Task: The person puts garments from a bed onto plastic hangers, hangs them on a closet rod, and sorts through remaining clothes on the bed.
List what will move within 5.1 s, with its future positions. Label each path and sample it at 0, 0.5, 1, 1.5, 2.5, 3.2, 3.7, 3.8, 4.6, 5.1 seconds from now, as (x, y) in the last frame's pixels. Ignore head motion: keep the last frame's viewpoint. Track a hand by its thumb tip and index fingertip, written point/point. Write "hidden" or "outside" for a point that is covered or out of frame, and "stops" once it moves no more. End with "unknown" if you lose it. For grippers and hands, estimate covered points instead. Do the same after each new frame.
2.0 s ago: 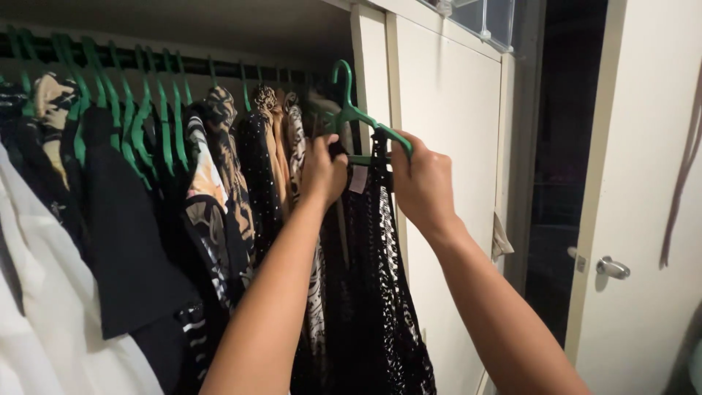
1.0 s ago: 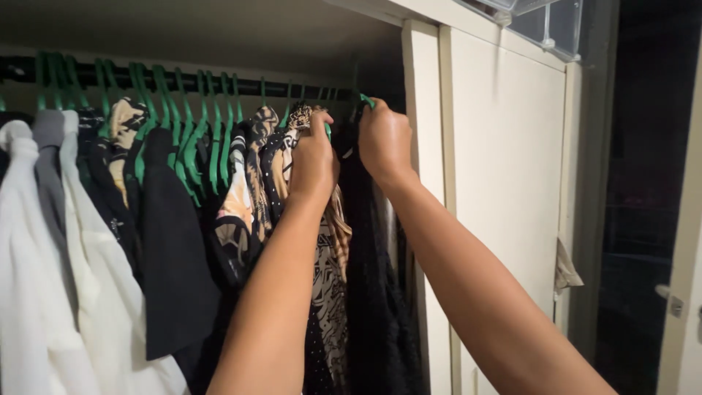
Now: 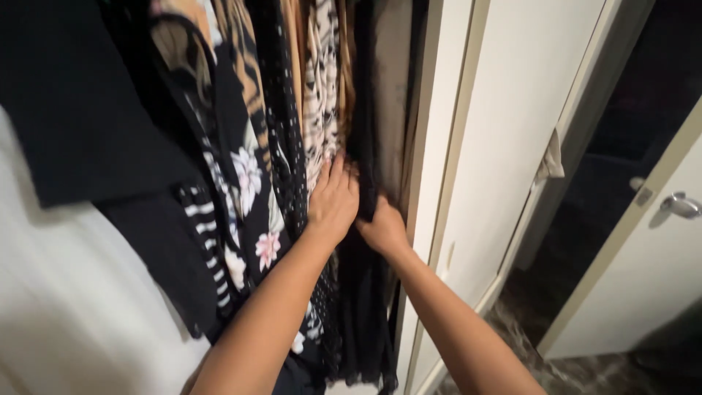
black lace dress: (362, 208) (364, 221) (349, 224) (382, 212) (358, 245) hidden hidden hidden hidden hidden
cream and black geometric print garment: (322, 104) (318, 147) (306, 155) (320, 174) (331, 199) hidden hidden hidden hidden hidden
left hand: (352, 189)/(352, 164) (348, 230)/(353, 210) (309, 249)/(307, 213) (312, 241)/(320, 214) (393, 332)/(391, 327) outside outside outside outside outside
right hand: (357, 217)/(373, 193) (356, 245)/(362, 242) (337, 248)/(343, 254) (374, 215)/(369, 222) (380, 354)/(376, 348) outside outside outside unknown

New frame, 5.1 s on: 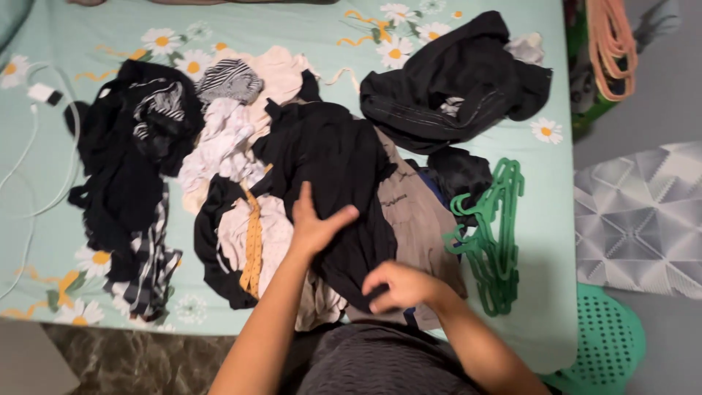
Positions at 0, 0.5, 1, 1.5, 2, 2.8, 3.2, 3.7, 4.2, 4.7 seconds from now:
large black garment: (335, 208) (337, 205) (323, 211) (338, 203) (306, 218) (296, 206) (292, 208) (239, 215) (217, 212) (217, 212)
pale pink garment with orange trim: (261, 250) (261, 250) (267, 252) (302, 244) (241, 250) (219, 283) stops
black top with label: (302, 118) (302, 118) (302, 118) (302, 118) (302, 118) (302, 118) (302, 118) (302, 118) (303, 138) (329, 125)
taupe garment: (419, 225) (419, 225) (419, 225) (419, 225) (419, 225) (419, 225) (419, 225) (385, 202) (345, 195) (296, 208)
navy blue lace garment: (430, 184) (430, 184) (430, 184) (430, 184) (430, 184) (430, 184) (430, 184) (430, 184) (430, 184) (409, 246)
left hand: (349, 214)/(306, 185) (365, 257)/(364, 232) (284, 249)/(256, 224) (303, 269)/(298, 241) (227, 247)/(205, 246) (298, 220)/(287, 206) (304, 216)/(286, 215) (194, 236)/(182, 224) (290, 234)/(290, 232) (227, 228)/(233, 224)
right hand: (375, 309)/(366, 295) (390, 230)/(409, 198) (363, 263)/(350, 229) (357, 208)/(360, 175) (327, 282)/(315, 258) (325, 216)/(318, 185) (305, 271)/(299, 270) (357, 233)/(366, 191) (322, 257)/(314, 241) (370, 233)/(371, 210)

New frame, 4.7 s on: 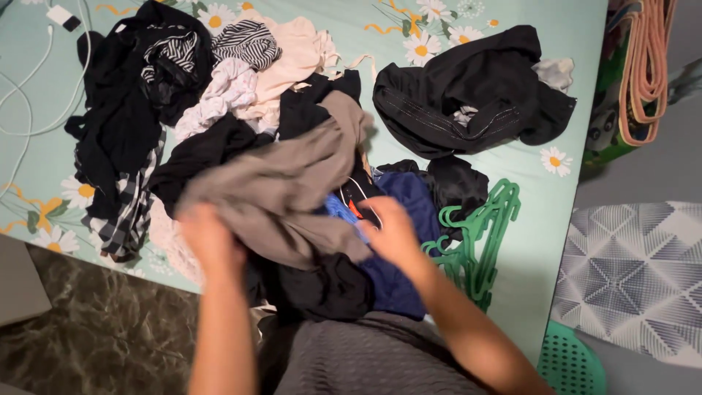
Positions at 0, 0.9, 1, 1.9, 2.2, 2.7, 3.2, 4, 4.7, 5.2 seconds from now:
taupe garment: (283, 192) (308, 189) stops
navy blue lace garment: (400, 241) (360, 264) (354, 262) (320, 256) (324, 229) (301, 240) (309, 245) (319, 259) (340, 260) (351, 260)
left hand: (211, 202)/(218, 199) (351, 221)/(333, 211) (342, 229)/(346, 243) (287, 273)/(297, 236) (236, 284)/(222, 277) (367, 293)/(362, 285) (323, 296)/(332, 286) (362, 319)/(352, 295) (342, 311)/(299, 287) (347, 306)/(338, 286)
right hand: (359, 226)/(363, 203) (362, 269)/(350, 246) (366, 273)/(352, 252) (365, 287)/(354, 258) (426, 243)/(421, 221) (392, 295)/(375, 277) (393, 279)/(393, 273) (402, 265)/(404, 225) (423, 237)/(407, 242) (438, 273)/(425, 255)

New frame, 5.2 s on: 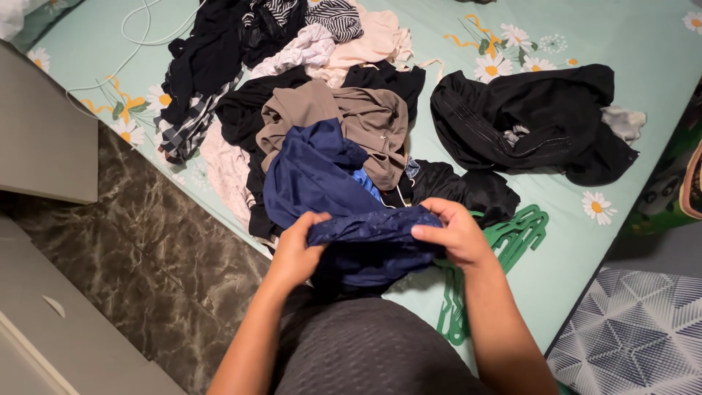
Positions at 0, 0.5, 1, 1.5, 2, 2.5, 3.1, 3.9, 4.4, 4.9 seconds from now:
navy blue lace garment: (346, 217) (327, 215) (339, 219) (350, 220) (339, 217) (328, 219) (361, 237) (340, 239) (360, 218) (375, 206)
left hand: (327, 240)/(326, 221) (311, 213)/(326, 214) (276, 215)/(264, 207) (340, 239)/(335, 227) (291, 204)/(306, 202) (275, 210)/(281, 196) (325, 240)/(324, 226) (310, 234)/(319, 208) (326, 235)/(301, 229) (340, 238)/(344, 232)
right hand: (415, 231)/(410, 216) (361, 247)/(362, 227) (423, 196)/(411, 195) (421, 198)/(403, 197) (391, 220)/(393, 199) (361, 236)/(354, 226) (415, 190)/(393, 196) (355, 263)/(342, 258) (404, 195)/(386, 190) (422, 188)/(408, 177)

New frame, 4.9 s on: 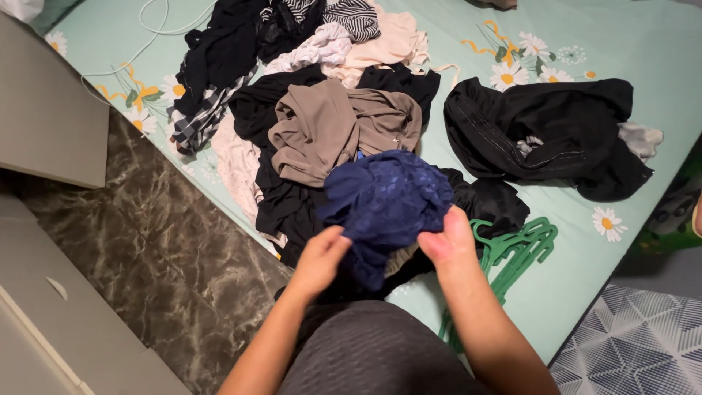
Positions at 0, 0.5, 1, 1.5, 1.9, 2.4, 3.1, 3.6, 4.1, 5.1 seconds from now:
navy blue lace garment: (384, 208) (379, 207) (366, 225) (373, 223) (378, 222) (378, 224) (384, 230) (396, 240) (371, 237) (381, 239)
left hand: (347, 239)/(351, 233) (272, 196)/(281, 197) (272, 207)/(281, 208) (323, 226)/(310, 191) (314, 227)/(314, 223) (307, 213)/(312, 202) (362, 245)/(333, 193) (359, 223)/(369, 213) (321, 221)/(328, 214) (345, 232)/(354, 228)
right hand: (432, 192)/(418, 180) (512, 172)/(514, 170) (424, 215)/(431, 203) (378, 237)/(376, 229) (432, 221)/(433, 218) (417, 227)/(410, 224) (394, 241)/(385, 231) (431, 262)/(412, 235) (387, 245)/(397, 212) (401, 218)/(392, 212)

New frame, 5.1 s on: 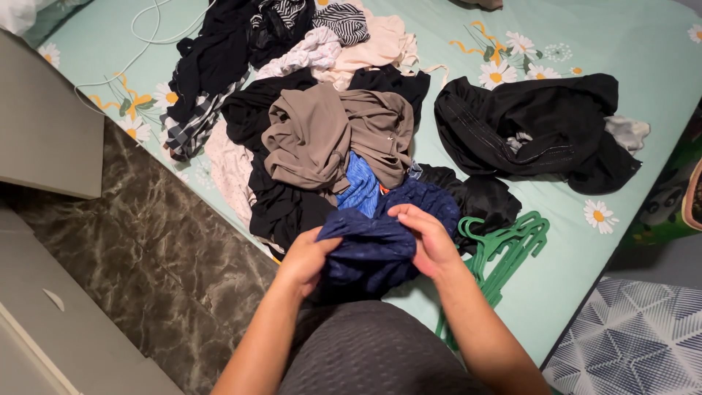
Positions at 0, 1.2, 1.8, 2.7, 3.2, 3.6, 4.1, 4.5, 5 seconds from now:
navy blue lace garment: (378, 241) (380, 237) (377, 236) (379, 234) (380, 232) (381, 231) (380, 236) (366, 229) (362, 236)
left hand: (342, 235)/(351, 230) (352, 232)/(360, 225) (335, 220)/(340, 224) (355, 219)/(360, 219) (356, 223)/(360, 218) (361, 230)/(363, 220) (343, 213)/(345, 207) (303, 201)/(313, 202) (308, 223)/(297, 218)
right hand: (398, 220)/(389, 215) (394, 219)/(380, 213) (385, 217)/(380, 200) (367, 225)/(373, 230) (377, 248)/(378, 236) (380, 250)/(381, 234) (391, 219)/(387, 222) (425, 182)/(405, 176) (410, 195)/(400, 201)

